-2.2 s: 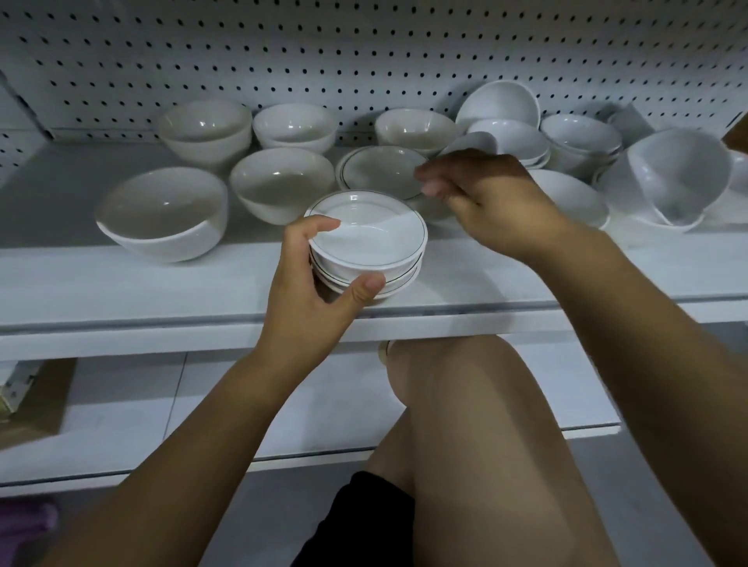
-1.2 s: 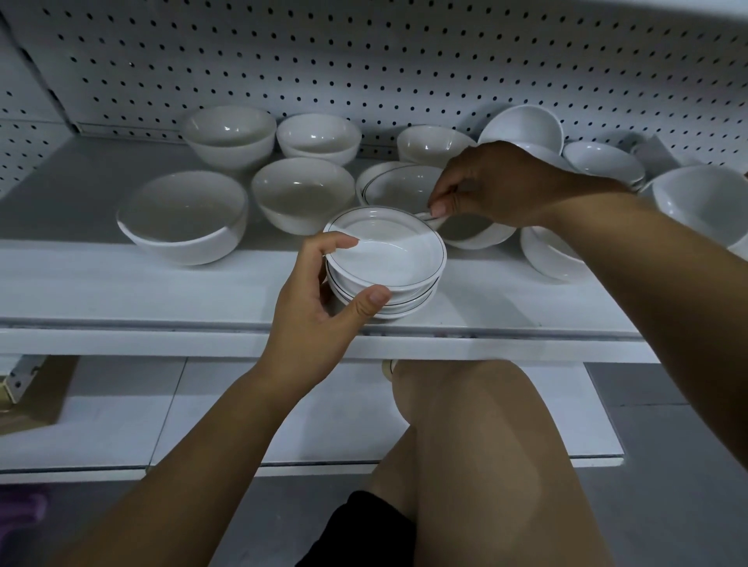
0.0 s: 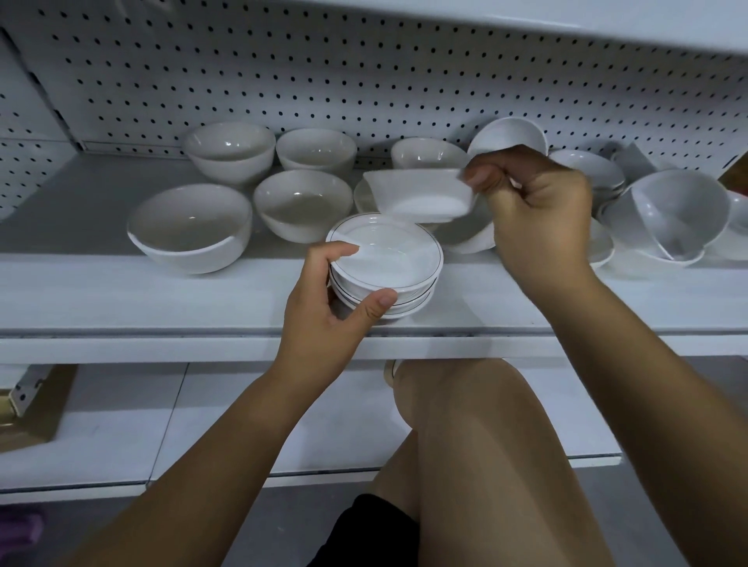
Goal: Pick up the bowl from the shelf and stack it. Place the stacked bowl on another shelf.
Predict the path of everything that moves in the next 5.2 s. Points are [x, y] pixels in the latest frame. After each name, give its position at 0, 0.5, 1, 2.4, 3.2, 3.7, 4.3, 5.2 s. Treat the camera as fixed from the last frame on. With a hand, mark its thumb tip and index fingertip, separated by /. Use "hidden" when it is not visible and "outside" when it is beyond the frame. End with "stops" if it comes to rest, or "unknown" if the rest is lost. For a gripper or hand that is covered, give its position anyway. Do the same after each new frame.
stack of small dark-rimmed white bowls: [385, 267] [383, 290] [383, 291] [467, 341] outside outside hidden hidden
small dark-rimmed white bowl: [418, 194] [385, 245] [385, 245] [493, 286] outside hidden hidden hidden
left hand: [393, 291]/[358, 247] [377, 282]/[337, 242] [381, 288]/[339, 252] [459, 317]/[433, 247] outside unknown
right hand: [475, 174]/[465, 170] [432, 248]/[421, 258] [426, 259]/[420, 258] [487, 377]/[550, 288] outside outside unknown

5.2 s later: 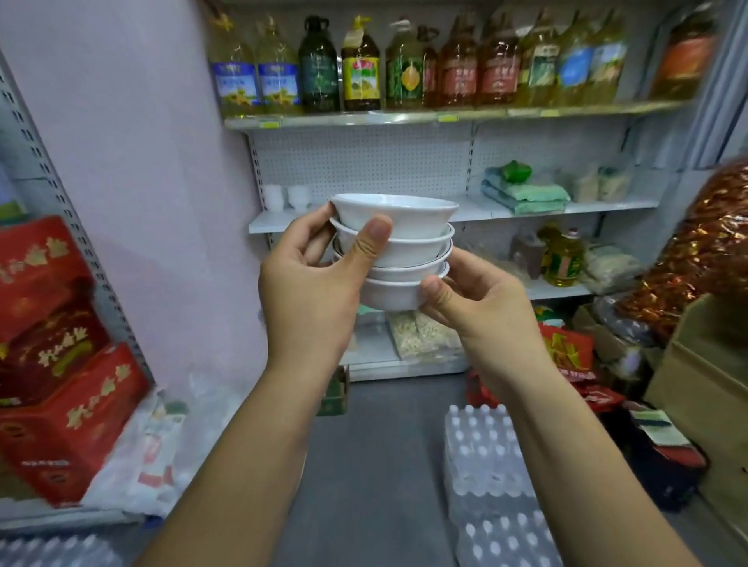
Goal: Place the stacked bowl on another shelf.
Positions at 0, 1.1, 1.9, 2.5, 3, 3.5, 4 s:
stack of small dark-rimmed white bowls: [393, 272] [383, 186] [357, 184] [344, 199] [335, 206] [331, 204] [327, 201]
small dark-rimmed white bowl: [394, 216] [381, 164] [356, 170] [342, 189] [333, 194] [329, 193] [325, 190]
left hand: [385, 217]/[332, 198] [378, 174]/[362, 166] [354, 177]/[343, 172] [341, 196]/[332, 195] [331, 203]/[324, 200] [328, 201]/[321, 198] [325, 197]/[317, 196]
right hand: [424, 282]/[423, 243] [396, 190]/[401, 171] [364, 190]/[367, 175] [348, 205]/[352, 194] [339, 209]/[343, 201] [334, 209]/[339, 201] [331, 206]/[333, 197]

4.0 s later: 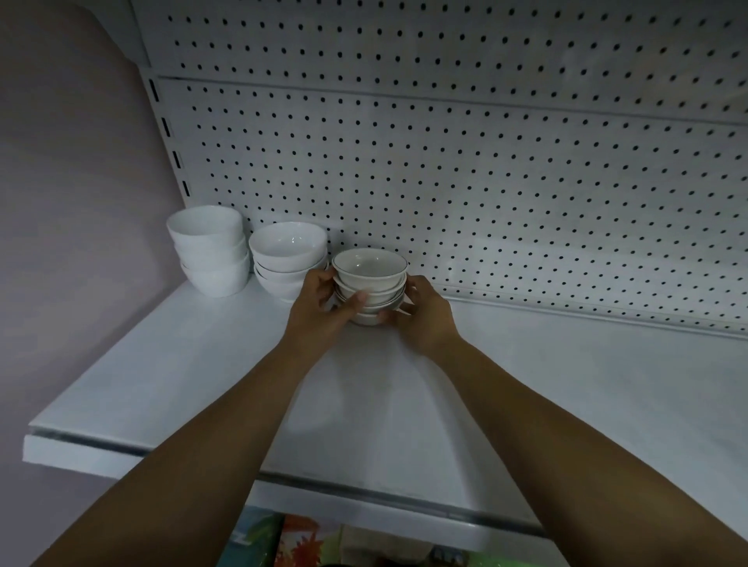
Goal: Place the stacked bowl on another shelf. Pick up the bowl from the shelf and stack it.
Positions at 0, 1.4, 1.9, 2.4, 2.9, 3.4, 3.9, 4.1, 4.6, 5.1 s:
left hand: [364, 295]/[342, 279] [323, 414]/[302, 356] outside unknown
right hand: [381, 319]/[395, 286] [426, 395]/[435, 326] outside unknown

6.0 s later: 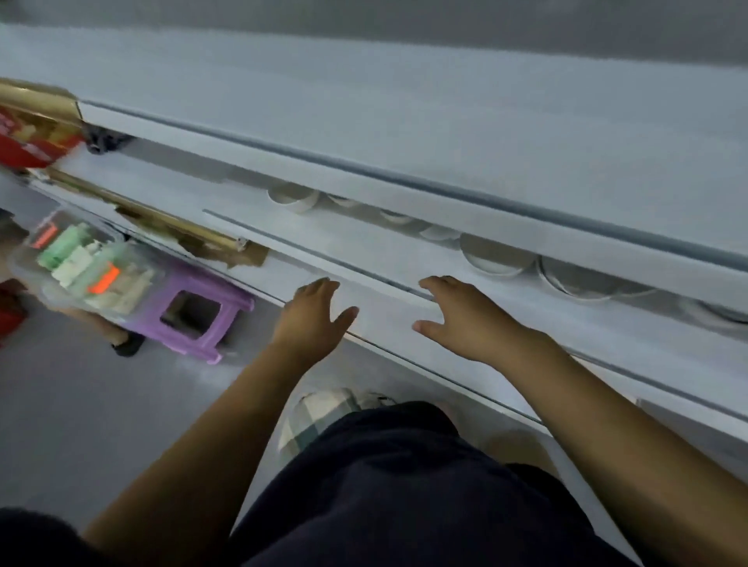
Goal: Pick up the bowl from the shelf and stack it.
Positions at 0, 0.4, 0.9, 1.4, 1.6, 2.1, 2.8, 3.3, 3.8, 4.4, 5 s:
plain white ceramic bowl: [293, 196] [293, 196] [293, 196] [289, 190] [291, 189] [299, 196] [304, 208] [313, 210] [332, 210] [332, 211] [336, 217]
plain white ceramic bowl: [342, 200] [342, 200] [342, 200] [341, 188] [340, 188] [300, 175] [295, 190] [312, 189] [330, 191] [331, 191] [334, 201]
plain white ceramic bowl: [396, 216] [396, 216] [396, 216] [396, 216] [396, 216] [396, 216] [396, 216] [396, 216] [396, 216] [389, 195] [339, 178]
left hand: [354, 307]/[333, 283] [336, 261]/[319, 245] [305, 209]/[275, 190] [293, 204]/[273, 172] [295, 205]/[272, 172] [294, 214]/[276, 172] [292, 210]/[289, 185] [302, 209]/[297, 182] [317, 205]/[318, 182] [319, 207]/[316, 182] [316, 208]/[314, 194]
right hand: [414, 322]/[421, 284] [398, 292]/[406, 262] [334, 231]/[348, 199] [331, 204]/[353, 200] [333, 201]/[351, 200] [301, 190]/[318, 180] [295, 205]/[313, 181] [330, 204]/[354, 186] [365, 224]/[399, 210] [375, 213]/[393, 213] [332, 204]/[355, 193]

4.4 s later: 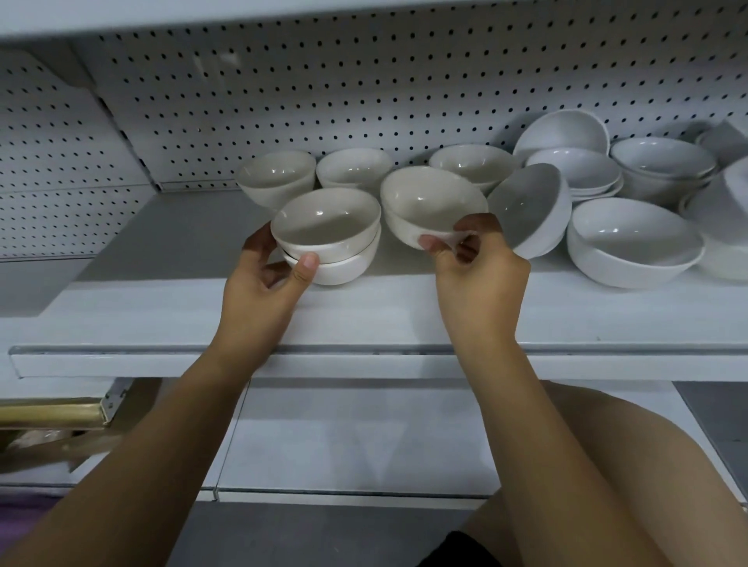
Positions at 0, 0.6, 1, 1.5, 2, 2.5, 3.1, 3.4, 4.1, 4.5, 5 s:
plain white ceramic bowl: [332, 262] [340, 270] [344, 273] [350, 275] [365, 272] [395, 259] stops
plain white ceramic bowl: [326, 224] [333, 242] [339, 249] [347, 256] [363, 251] [394, 241] stops
plain white ceramic bowl: [432, 207] [365, 175] [353, 196] [342, 215] [360, 213] [394, 204] [396, 203] [394, 204] [400, 220] [397, 228] [397, 227]
plain white ceramic bowl: [276, 178] [276, 178] [276, 178] [276, 178] [276, 178] [276, 178] [275, 185] [283, 156] [387, 165] [396, 182] [395, 187]
left hand: [313, 254]/[289, 220] [306, 260]/[286, 242] [317, 262]/[296, 238] [319, 267]/[303, 247] [327, 257]/[319, 249] [275, 186]/[251, 173] [285, 200]/[263, 201] [275, 180]/[258, 184] [365, 198]/[349, 173] [375, 214]/[361, 189] [367, 178]/[334, 160]
right hand: [426, 235]/[452, 229] [375, 214]/[409, 190] [366, 224]/[395, 198] [364, 239]/[381, 220] [355, 270]/[412, 182] [369, 265]/[452, 177] [373, 264]/[454, 171] [377, 267]/[454, 174] [380, 265]/[446, 181] [379, 267]/[441, 184] [380, 267]/[454, 174]

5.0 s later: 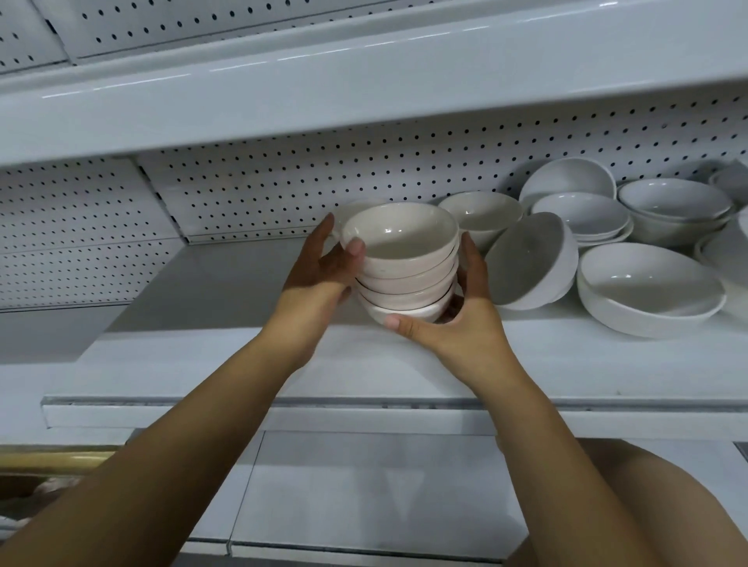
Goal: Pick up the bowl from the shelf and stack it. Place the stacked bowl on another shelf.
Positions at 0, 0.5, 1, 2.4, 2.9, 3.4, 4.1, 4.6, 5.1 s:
plain white ceramic bowl: [406, 310] [400, 330] [468, 404] hidden hidden hidden hidden hidden hidden
plain white ceramic bowl: [404, 295] [399, 308] [474, 374] hidden hidden hidden hidden hidden hidden
plain white ceramic bowl: [403, 278] [398, 289] [480, 345] hidden hidden hidden hidden hidden hidden
plain white ceramic bowl: [400, 240] [393, 252] [490, 284] hidden hidden hidden hidden hidden hidden
left hand: [370, 238]/[342, 217] [359, 272]/[361, 257] [425, 322]/[427, 254] unknown
right hand: [384, 320]/[456, 227] [395, 338]/[431, 252] [475, 422]/[564, 276] unknown

